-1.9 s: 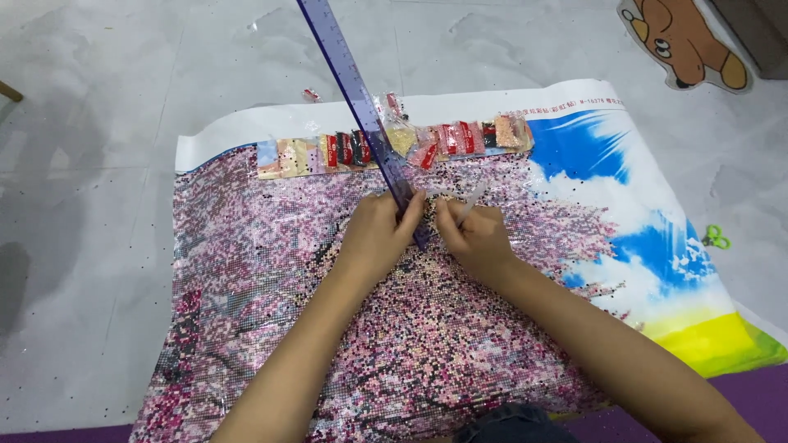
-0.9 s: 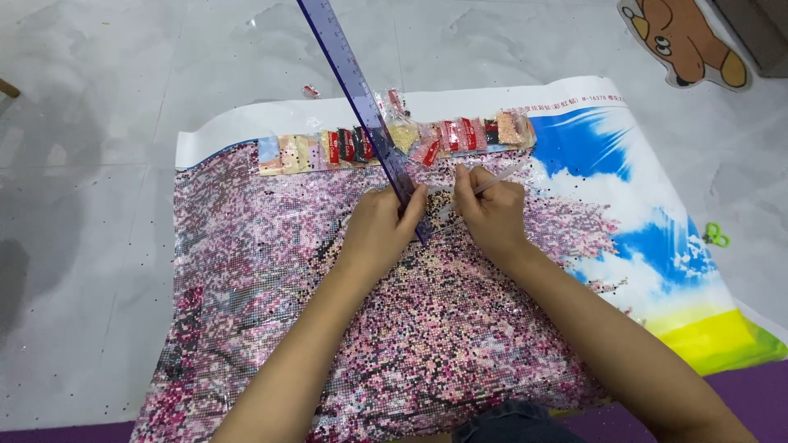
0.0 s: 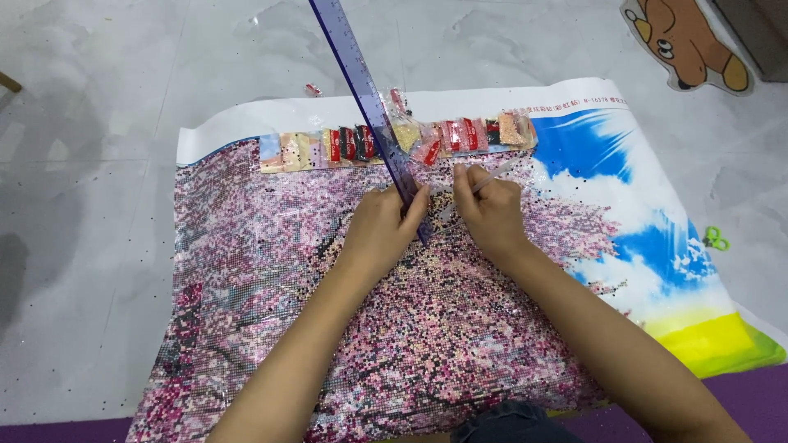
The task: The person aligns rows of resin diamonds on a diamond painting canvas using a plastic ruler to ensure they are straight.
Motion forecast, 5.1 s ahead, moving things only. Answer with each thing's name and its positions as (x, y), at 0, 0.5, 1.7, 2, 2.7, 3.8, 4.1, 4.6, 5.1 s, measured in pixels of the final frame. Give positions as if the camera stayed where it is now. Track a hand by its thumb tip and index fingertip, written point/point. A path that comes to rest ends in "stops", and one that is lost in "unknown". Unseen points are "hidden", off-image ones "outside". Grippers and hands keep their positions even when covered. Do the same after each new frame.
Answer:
translucent purple ruler: (373, 113) (375, 113) (378, 114) (384, 113) (291, 149) (520, 247) (484, 256) (473, 257) (476, 264)
thin white drill pen: (478, 193) (476, 187) (469, 202) (476, 200) (469, 294) (580, 270) (538, 272) (526, 270) (531, 270)
left hand: (426, 192)/(423, 209) (427, 195)/(422, 209) (431, 200)/(426, 218) (435, 206)/(428, 224) (370, 148)/(381, 145) (410, 180)/(410, 186) (440, 268)/(419, 256) (426, 284)/(415, 260) (419, 275)/(414, 269)
right hand: (456, 169)/(459, 203) (450, 170)/(458, 204) (447, 198)/(450, 230) (450, 195)/(448, 226) (441, 278)/(444, 250) (556, 248)/(524, 229) (512, 264)/(488, 246) (495, 268)/(484, 247) (492, 264)/(490, 243)

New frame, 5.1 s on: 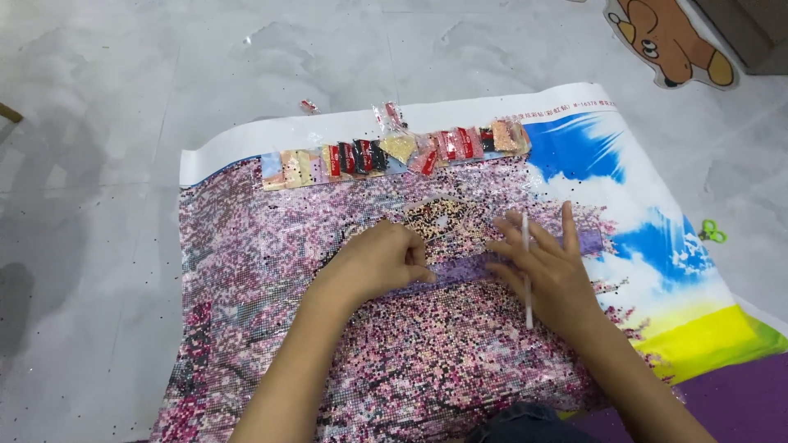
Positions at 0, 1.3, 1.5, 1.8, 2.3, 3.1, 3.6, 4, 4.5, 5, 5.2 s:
translucent purple ruler: (474, 268) (475, 263) (474, 264) (473, 262) (475, 267) (479, 275) (479, 277) (480, 284) (481, 286) (480, 290) (485, 295)
thin white drill pen: (527, 271) (513, 293) (512, 290) (508, 286) (501, 304) (497, 304) (497, 300) (501, 307) (502, 307) (501, 309) (503, 314)
left hand: (419, 282)/(414, 276) (426, 288)/(422, 282) (426, 286)/(423, 279) (431, 287)/(423, 281) (426, 294)/(420, 291) (428, 299)/(423, 293) (425, 303)/(424, 299) (426, 309)/(425, 307) (427, 312)/(426, 308) (427, 317)/(429, 315) (428, 320)/(427, 320)
right hand: (489, 267)/(486, 247) (495, 270)/(473, 261) (492, 269)/(474, 262) (485, 276)/(465, 268) (482, 280)/(462, 274) (474, 281)/(461, 285) (477, 282)/(466, 288) (476, 290)/(465, 297) (477, 292)/(470, 300) (476, 296)/(473, 305) (477, 300)/(478, 311)

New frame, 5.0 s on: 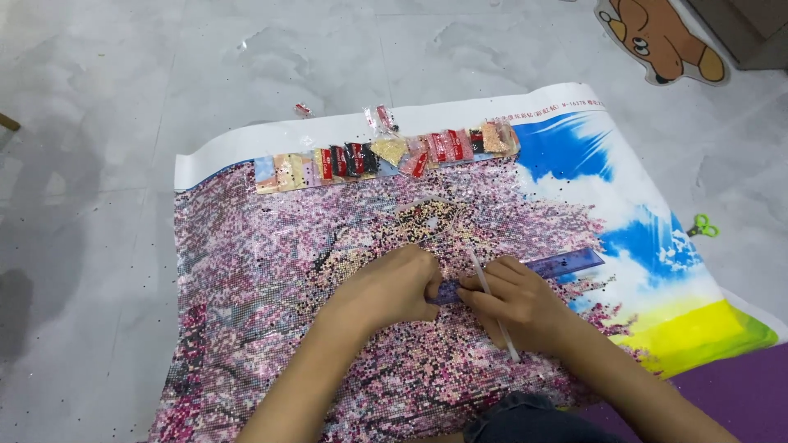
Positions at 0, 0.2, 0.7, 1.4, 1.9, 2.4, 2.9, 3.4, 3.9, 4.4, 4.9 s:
translucent purple ruler: (473, 285) (478, 290) (486, 297) (469, 188) (323, 168) (284, 123) (356, 123) (333, 125) (339, 138) (293, 128) (304, 123)
thin white drill pen: (494, 304) (496, 308) (496, 312) (588, 237) (495, 180) (460, 208) (469, 225) (485, 186) (481, 178) (461, 195) (463, 201)
left hand: (422, 313)/(423, 311) (422, 316)/(421, 316) (429, 320)/(426, 318) (399, 189)/(382, 163) (335, 163)/(384, 183) (344, 167)/(343, 135) (369, 177)/(384, 184) (394, 184)/(405, 196) (428, 206)/(426, 207) (387, 179)/(397, 191) (382, 176)/(392, 199)
right hand: (469, 292)/(467, 301) (470, 295)/(471, 306) (472, 303)/(476, 314) (545, 214)/(559, 196) (523, 154)/(454, 191) (431, 222)/(427, 174) (434, 222)/(428, 194) (459, 177)/(457, 207) (448, 177)/(453, 204) (440, 190)/(438, 220) (448, 186)/(442, 219)

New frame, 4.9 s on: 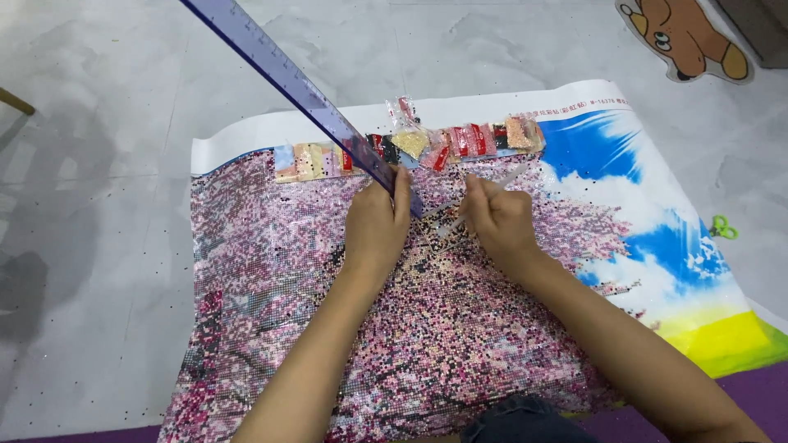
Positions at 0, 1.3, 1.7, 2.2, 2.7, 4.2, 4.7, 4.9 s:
translucent purple ruler: (326, 114) (403, 124) (376, 125) (326, 114) (337, 121) (357, 121) stops
thin white drill pen: (485, 199) hidden (503, 237) (507, 187) (484, 206) (523, 221) stops
left hand: (403, 171)/(412, 194) (454, 215)/(451, 236) (441, 201)/(446, 217) (417, 180)/(428, 199) (419, 182)/(428, 201) (432, 197)/(440, 208) stops
right hand: (470, 182)/(462, 216) (490, 213)/(485, 247) (475, 226)/(488, 260) (483, 178)/(475, 212) (462, 195)/(459, 226) (499, 212)/(496, 249) (494, 215)/(493, 240) (493, 215)/(490, 245)

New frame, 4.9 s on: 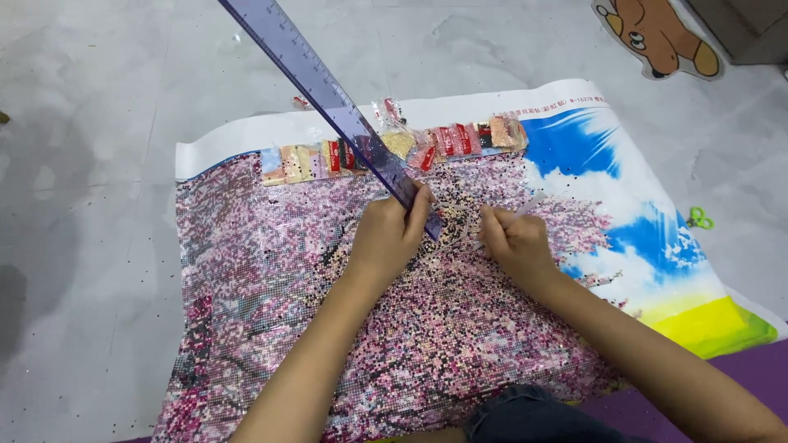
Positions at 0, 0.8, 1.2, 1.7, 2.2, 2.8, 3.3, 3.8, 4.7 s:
translucent purple ruler: (348, 123) (344, 120) (342, 117) (342, 116) (354, 119) (366, 120) stops
thin white drill pen: (510, 218) (510, 215) (508, 218) (483, 202) (478, 204) (473, 205) (462, 214) (465, 212) (458, 220)
right hand: (483, 212)/(481, 241) (480, 216)/(480, 238) (480, 217)/(483, 241) (458, 190)/(453, 222) (453, 191)/(451, 227) (448, 194)/(447, 228) (435, 201)/(450, 230) stops

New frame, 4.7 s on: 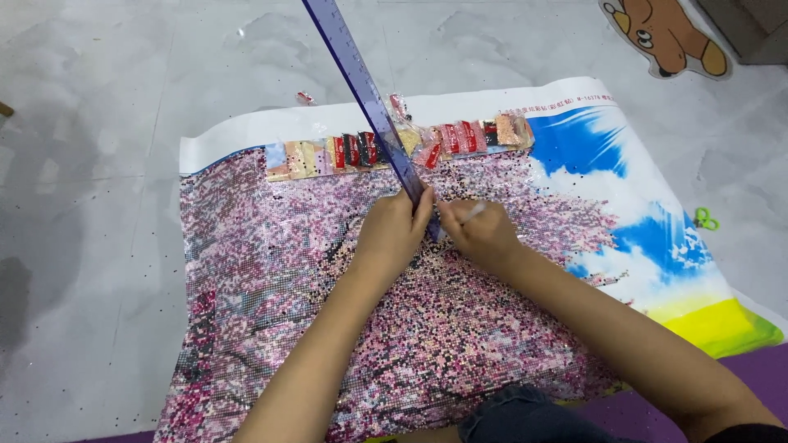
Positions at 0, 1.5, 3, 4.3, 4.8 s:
translucent purple ruler: (378, 117) (379, 118) (349, 113) (379, 117) (381, 117)
thin white drill pen: (465, 218) (504, 227) (485, 209) (484, 202) (462, 211)
left hand: (427, 195)/(428, 211) (443, 198)/(444, 220) (426, 189)/(430, 207) (430, 197)/(430, 214) (432, 199)/(431, 216)
right hand: (439, 202)/(455, 231) (480, 220)/(486, 246) (449, 192)/(456, 225) (459, 185)/(455, 222) (437, 200)/(443, 222)

